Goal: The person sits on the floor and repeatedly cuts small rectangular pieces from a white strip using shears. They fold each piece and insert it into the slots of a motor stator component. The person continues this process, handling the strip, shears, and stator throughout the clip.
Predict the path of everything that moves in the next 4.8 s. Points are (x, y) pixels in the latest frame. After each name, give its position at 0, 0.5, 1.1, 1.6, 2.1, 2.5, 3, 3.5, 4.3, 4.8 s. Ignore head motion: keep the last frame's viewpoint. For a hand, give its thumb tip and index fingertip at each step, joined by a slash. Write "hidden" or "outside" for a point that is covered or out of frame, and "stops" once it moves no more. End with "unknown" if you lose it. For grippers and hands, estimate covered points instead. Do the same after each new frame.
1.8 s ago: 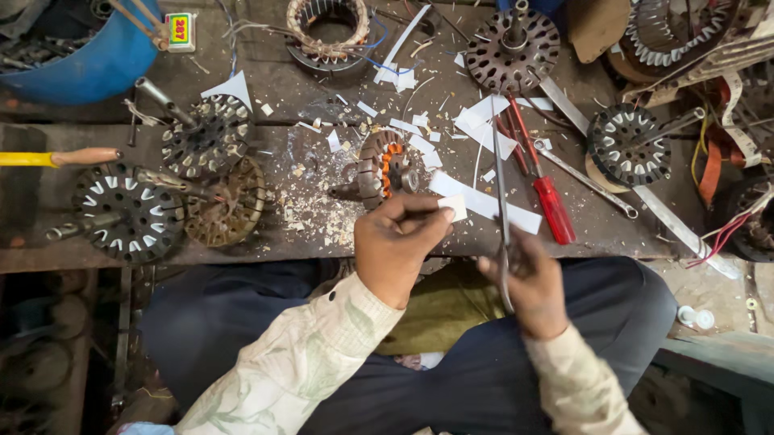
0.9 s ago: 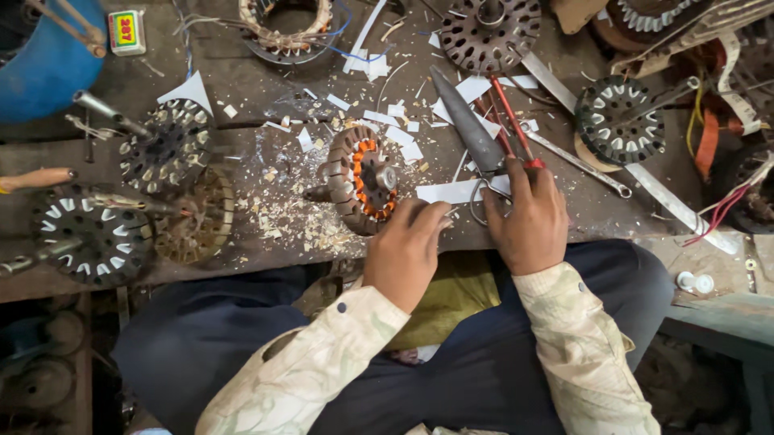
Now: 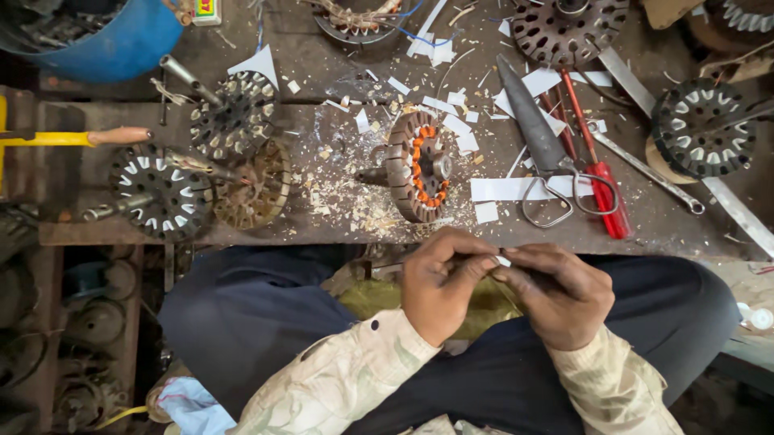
small white paper piece: (502, 260) (494, 258) (503, 273) (504, 299) (515, 265) (505, 268) (492, 273) (488, 271) (483, 268) (491, 254)
left hand: (489, 260)/(486, 253) (489, 263)/(487, 253) (497, 278)/(493, 275) (499, 287)/(499, 257) (494, 271)/(498, 266) (503, 261)/(500, 259) (479, 268)/(480, 269) (506, 279)/(513, 267) (466, 251)/(465, 236) (479, 258)/(480, 248)
right hand: (501, 272)/(516, 253) (507, 264)/(513, 257) (502, 270)/(511, 266) (512, 287)/(520, 291) (511, 269)/(532, 232) (509, 261)/(512, 252) (564, 246)/(560, 254) (513, 286)/(525, 275) (486, 285)/(495, 261) (497, 266)/(506, 254)

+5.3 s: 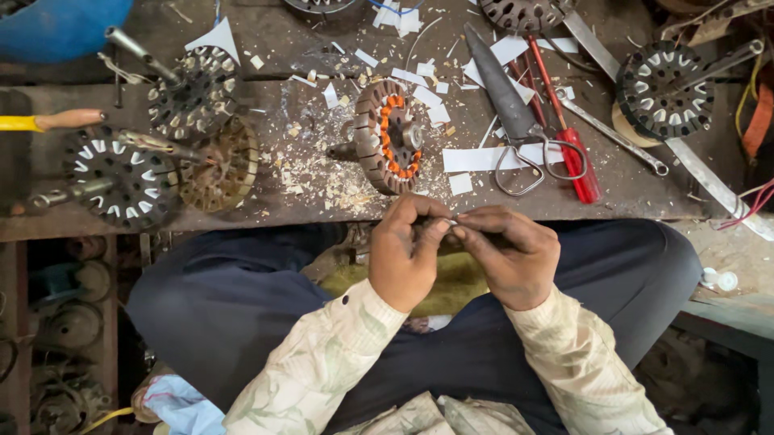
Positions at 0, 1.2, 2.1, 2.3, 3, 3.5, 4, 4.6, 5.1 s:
small white paper piece: (452, 222) (476, 253) (466, 227) (451, 233) (425, 230) (405, 227) (413, 219) (422, 210) (416, 229)
left hand: (442, 220)/(439, 216) (468, 249)/(466, 248) (448, 244)/(456, 228) (441, 248)/(440, 237) (388, 235)/(386, 236) (386, 230)/(385, 215) (402, 237)/(383, 235) (407, 220)/(404, 203) (408, 225)/(414, 216)
right hand: (462, 233)/(467, 221) (476, 247)/(485, 248) (464, 226)/(473, 204) (439, 233)/(444, 212) (429, 214)/(438, 217) (410, 235)/(422, 218) (490, 252)/(502, 246) (437, 217)/(437, 180) (428, 245)/(420, 225)

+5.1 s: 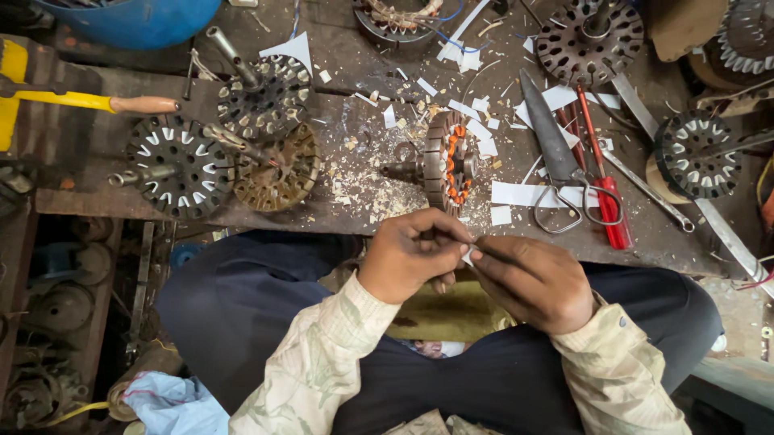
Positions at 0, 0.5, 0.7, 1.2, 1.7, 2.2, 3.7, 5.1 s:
stator with orange windings: (447, 163) (447, 163) (449, 173) (445, 181) (447, 184) (447, 183) (446, 178) (444, 174)
small white paper piece: (469, 255) (477, 210) (459, 150) (444, 186) (446, 193) hidden hidden hidden
left hand: (460, 250)/(466, 241) (441, 210)/(435, 186) (443, 196)/(417, 160) (437, 226)/(428, 182) (434, 229)/(426, 191) (434, 230)/(427, 191) (431, 223)/(425, 173) (415, 184)/(407, 171)
right hand: (480, 271)/(480, 252) (491, 221)/(496, 201) (469, 161)/(475, 147) (452, 193)/(452, 178) (446, 218)/(458, 186) (451, 209)/(449, 190) (445, 210)/(454, 184) (499, 253)/(507, 222)

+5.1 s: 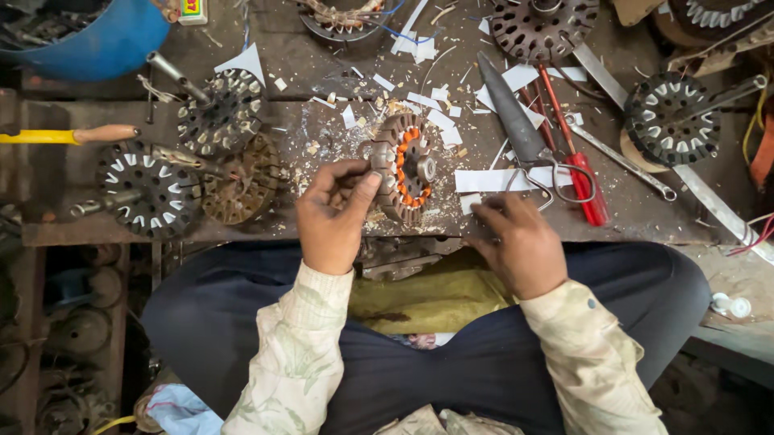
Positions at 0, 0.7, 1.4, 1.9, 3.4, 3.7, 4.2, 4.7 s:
long white paper strip: (513, 179) (513, 179) (513, 179) (515, 177) (541, 195) (566, 217) (563, 233) (572, 228)
small off-white paper rectangle: (469, 203) (453, 219) (459, 211) (467, 214) (464, 225) (473, 220) stops
left hand: (373, 180)/(366, 168) (378, 185)/(370, 173) (432, 234)/(421, 224) (456, 216)/(458, 178) (444, 214)/(433, 196) (463, 227)/(462, 212) (462, 224)/(462, 214) (459, 223)/(462, 212)
right hand: (472, 240)/(475, 207) (459, 224)/(463, 217) (453, 219)/(462, 200) (468, 224)/(474, 201) (479, 230)/(479, 213) (492, 218)/(486, 213) (491, 228)/(485, 219) (488, 228)/(491, 212)

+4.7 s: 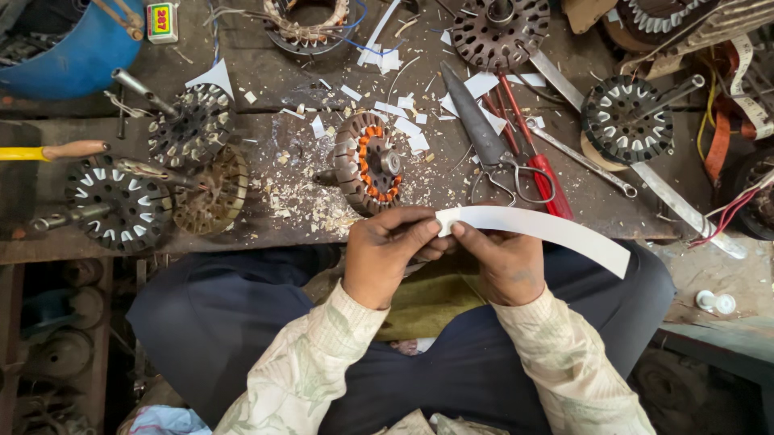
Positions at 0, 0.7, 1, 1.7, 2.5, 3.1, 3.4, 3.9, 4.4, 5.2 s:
large metal shears: (489, 144) (489, 144) (489, 144) (489, 144) (489, 144) (498, 155) (485, 242) (470, 236) (471, 238) (480, 239)
long white paper strip: (538, 225) (542, 227) (542, 228) (542, 229) (525, 203) (501, 148) (520, 86) (570, 155) (559, 161) (581, 156)
small off-white paper rectangle: (447, 221) (449, 221) (448, 223) (450, 221) (426, 217) (393, 183) (405, 135) (450, 177) (450, 182) (456, 182)
left hand: (430, 226)/(434, 215) (431, 228)/(433, 217) (431, 231)/(434, 219) (432, 232)/(436, 218) (413, 228)/(411, 216) (383, 194)/(378, 179) (394, 146)/(390, 133) (436, 190)/(431, 177) (440, 191)/(435, 179) (444, 190)/(441, 181)
right hand: (459, 230)/(461, 214) (457, 231)/(461, 219) (457, 234)/(458, 222) (458, 233)/(461, 219) (479, 235)/(484, 213) (495, 221)/(521, 170) (503, 291)/(459, 258) (450, 315)/(448, 250) (449, 309)/(454, 251) (463, 312)/(456, 255)

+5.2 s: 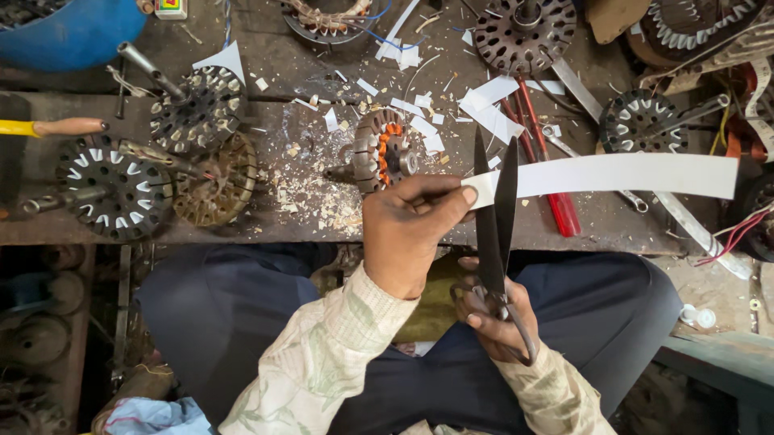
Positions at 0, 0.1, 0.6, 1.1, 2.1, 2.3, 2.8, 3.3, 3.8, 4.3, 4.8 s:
large metal shears: (493, 248) (493, 247) (499, 253) (502, 255) (489, 233) (526, 184) (543, 158) (564, 174) (565, 175) (465, 221) (449, 237)
long white paper strip: (602, 172) (603, 175) (623, 188) (617, 172) (432, 212) stops
small off-white paper rectangle: (478, 190) (477, 191) (481, 196) (484, 198) (473, 185) (476, 189) (482, 224) (487, 219) (488, 216) (410, 177) (414, 181)
left hand: (466, 197)/(462, 187) (466, 198)/(463, 188) (469, 202)/(465, 190) (472, 205)/(468, 193) (464, 192)/(458, 181) (467, 199)/(462, 188) (470, 241)/(468, 228) (468, 224)/(465, 212) (475, 228)/(469, 215) (400, 190)/(394, 177) (403, 191)/(398, 180)
right hand: (471, 320)/(465, 261) (471, 320)/(465, 261) (492, 334)/(466, 264) (494, 336)/(465, 268) (466, 294)/(475, 256) (498, 231)/(518, 181) (488, 225)/(511, 182) (494, 225)/(529, 177) (494, 221)/(530, 176) (476, 293)/(445, 236) (447, 321)/(433, 261)

